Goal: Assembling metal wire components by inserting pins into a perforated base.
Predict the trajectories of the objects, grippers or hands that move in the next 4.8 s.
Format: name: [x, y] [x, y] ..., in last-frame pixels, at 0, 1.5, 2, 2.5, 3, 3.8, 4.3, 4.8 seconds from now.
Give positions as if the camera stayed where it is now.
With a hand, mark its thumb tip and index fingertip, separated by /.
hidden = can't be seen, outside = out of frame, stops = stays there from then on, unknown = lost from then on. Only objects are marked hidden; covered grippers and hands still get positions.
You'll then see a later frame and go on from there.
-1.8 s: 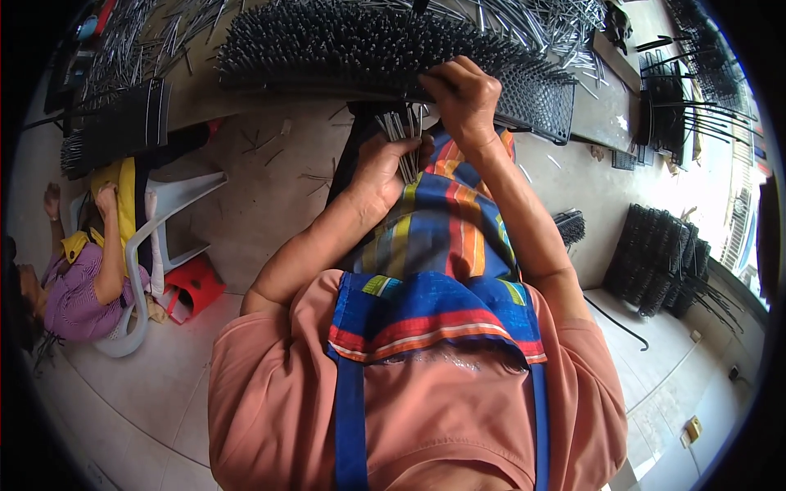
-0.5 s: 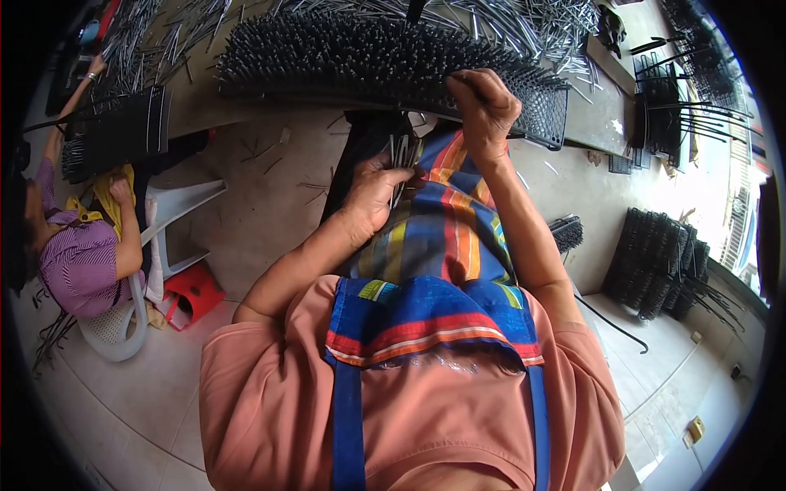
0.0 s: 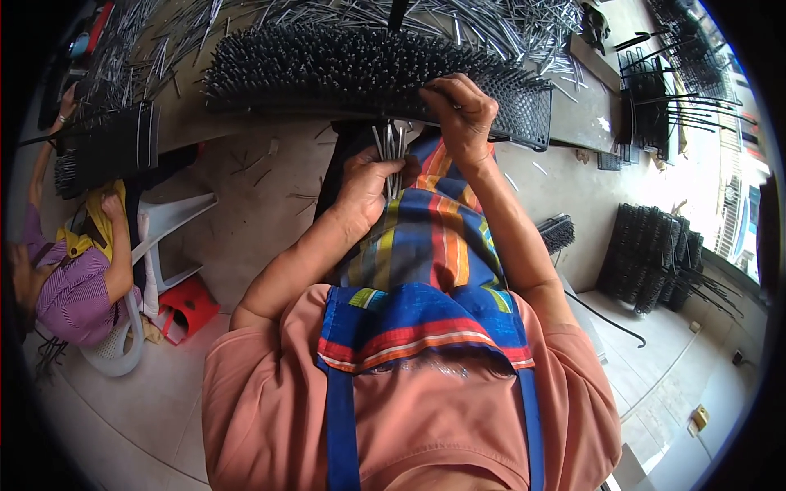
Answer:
small bunch of metal pins: [392, 155] [407, 176] [410, 158] [410, 158] [417, 156] [417, 159] [419, 160] [431, 155]
left hand: [403, 161]/[406, 153] [412, 180]/[419, 172] [418, 162]/[421, 154] [419, 162]/[423, 154] [427, 155]/[434, 140] [423, 163]/[428, 152] [427, 162]/[429, 156] [437, 157]/[441, 147]
right hand: [428, 95]/[431, 89] [465, 106]/[467, 102] [449, 104]/[451, 96] [438, 101]/[440, 93] [442, 130]/[442, 129] [468, 104]/[473, 100] [462, 105]/[466, 101] [449, 132]/[452, 130]

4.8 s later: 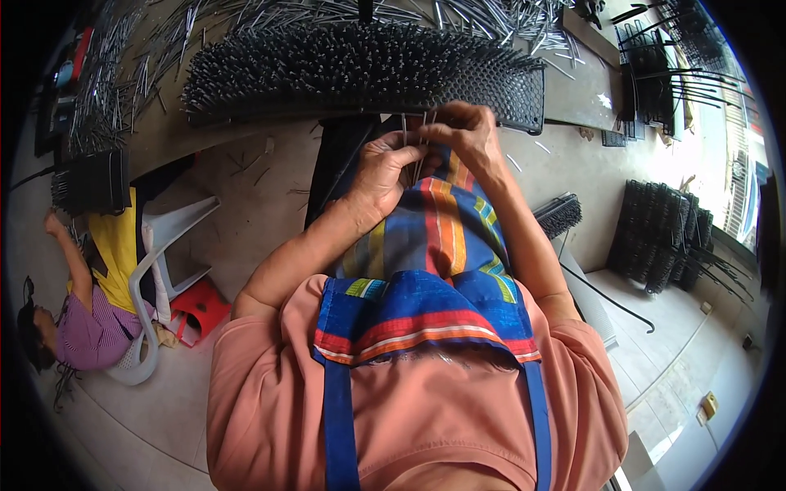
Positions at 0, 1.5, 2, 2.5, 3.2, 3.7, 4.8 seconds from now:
left hand: [422, 146]/[425, 136] [459, 146]/[463, 146] [436, 154]/[440, 152] [419, 153]/[425, 148] [321, 50]/[331, 26] outside outside
right hand: [433, 119]/[436, 116] [500, 104]/[499, 105] [519, 62]/[523, 57] [513, 64]/[517, 58] [517, 64]/[518, 60] [530, 57]/[526, 58] outside

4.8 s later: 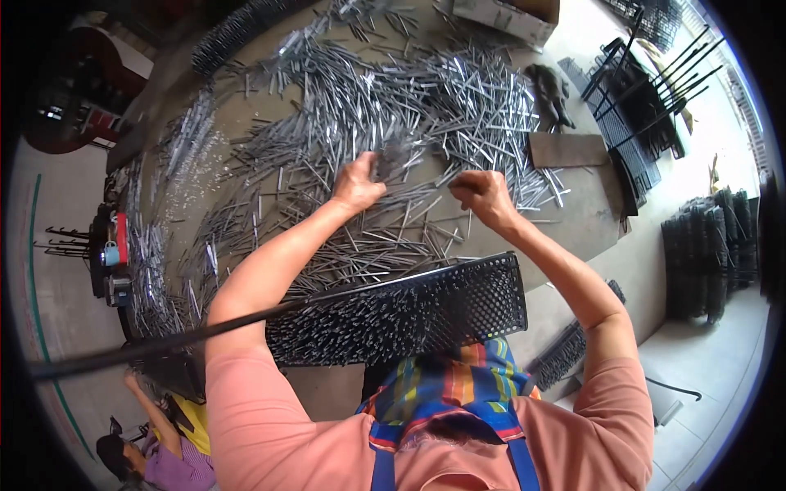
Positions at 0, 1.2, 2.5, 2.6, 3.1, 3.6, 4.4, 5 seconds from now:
black perforated rack with hook: [395, 315] [395, 315] [397, 286] [388, 292] [358, 318] stops
large bunch of metal pins: [395, 160] [380, 196] [266, 348] [317, 371] [430, 395] [433, 403] [423, 370] [422, 364]
left hand: [379, 182]/[377, 159] [391, 223]/[394, 205] [279, 346]/[275, 309] [335, 374]/[332, 352] [445, 406]/[455, 389] [453, 415]/[456, 397] [439, 377]/[438, 362] [438, 374]/[439, 358]
right hand: [453, 191]/[452, 188] [408, 120]/[391, 130] [513, 277]/[510, 272] [506, 282]/[503, 277] [465, 330]/[475, 297] [508, 351]/[473, 356] [478, 341]/[476, 346] [471, 297]/[473, 294]

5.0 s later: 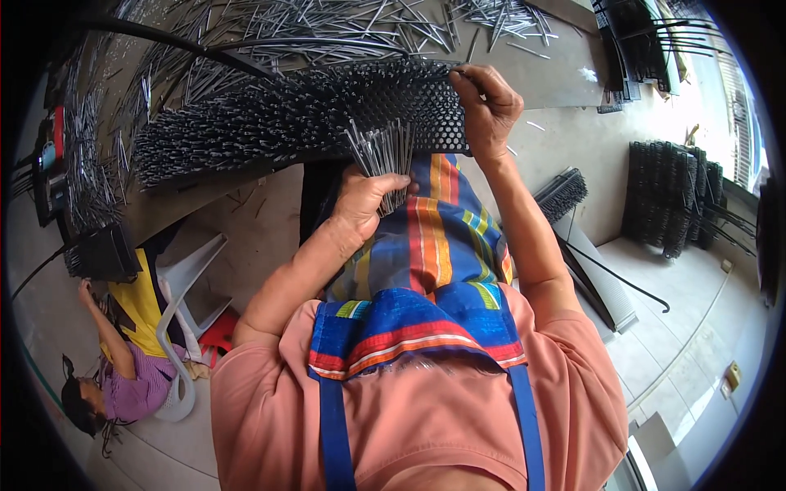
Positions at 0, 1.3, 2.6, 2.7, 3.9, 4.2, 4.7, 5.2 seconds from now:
large bunch of metal pins: [386, 167] [394, 172] [403, 172] [401, 170] [397, 177] [399, 174] [406, 167] [403, 167]
left hand: [406, 181]/[406, 162] [417, 182]/[417, 168] [428, 186]/[430, 166] [427, 187]/[429, 165] [421, 190]/[421, 175] [420, 185]/[420, 171] stops
right hand: [457, 76]/[459, 73] [476, 82]/[473, 81] [429, 141]/[434, 145] [431, 137]/[435, 142] [495, 100]/[494, 99] [487, 76]/[487, 72] [473, 77]/[473, 72] [465, 68]/[469, 61]

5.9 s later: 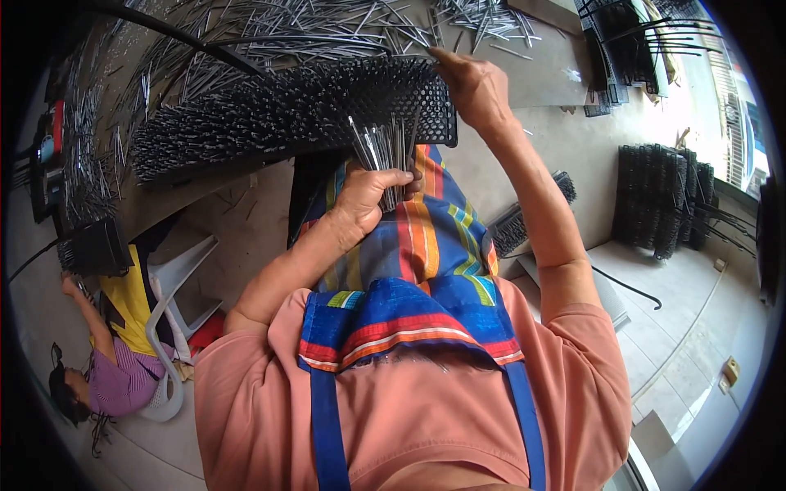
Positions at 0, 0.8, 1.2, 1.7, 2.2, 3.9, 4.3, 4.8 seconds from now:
large bunch of metal pins: [388, 162] [383, 163] [384, 168] [385, 169] [382, 178] [368, 172] stops
left hand: [408, 175]/[411, 163] [407, 174]/[410, 162] [406, 177]/[409, 166] [406, 182]/[410, 166] [401, 192]/[404, 179] [388, 177]/[389, 167] stops
right hand: [441, 69]/[434, 54] [455, 119]/[455, 120] [475, 69]/[480, 67] [466, 70]/[470, 67] [458, 79]/[462, 75] [417, 93]/[420, 92] [386, 74]/[387, 68] [374, 75]/[376, 65]

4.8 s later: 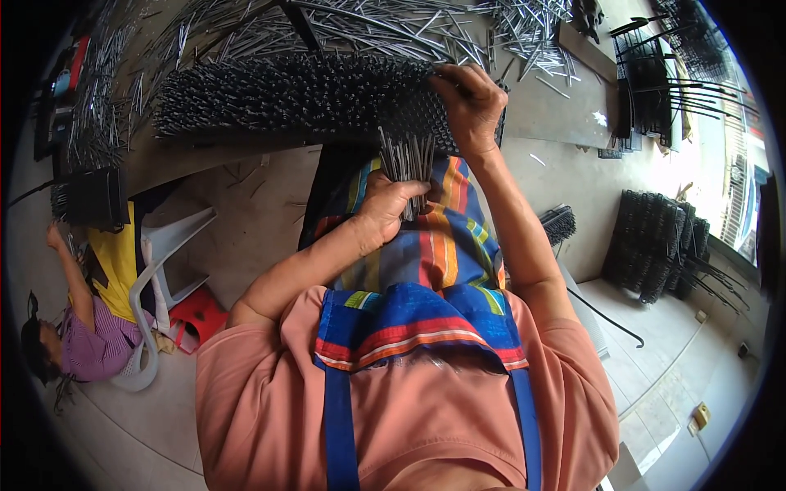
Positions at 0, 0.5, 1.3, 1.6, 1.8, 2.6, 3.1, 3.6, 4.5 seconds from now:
right hand: [437, 80]/[442, 71] [431, 76]/[432, 69] [467, 88]/[469, 83] [456, 83]/[458, 75] [457, 87]/[459, 81] [476, 126]/[476, 129] [472, 92]/[475, 88] [464, 83]/[466, 76] [504, 97]/[506, 95]

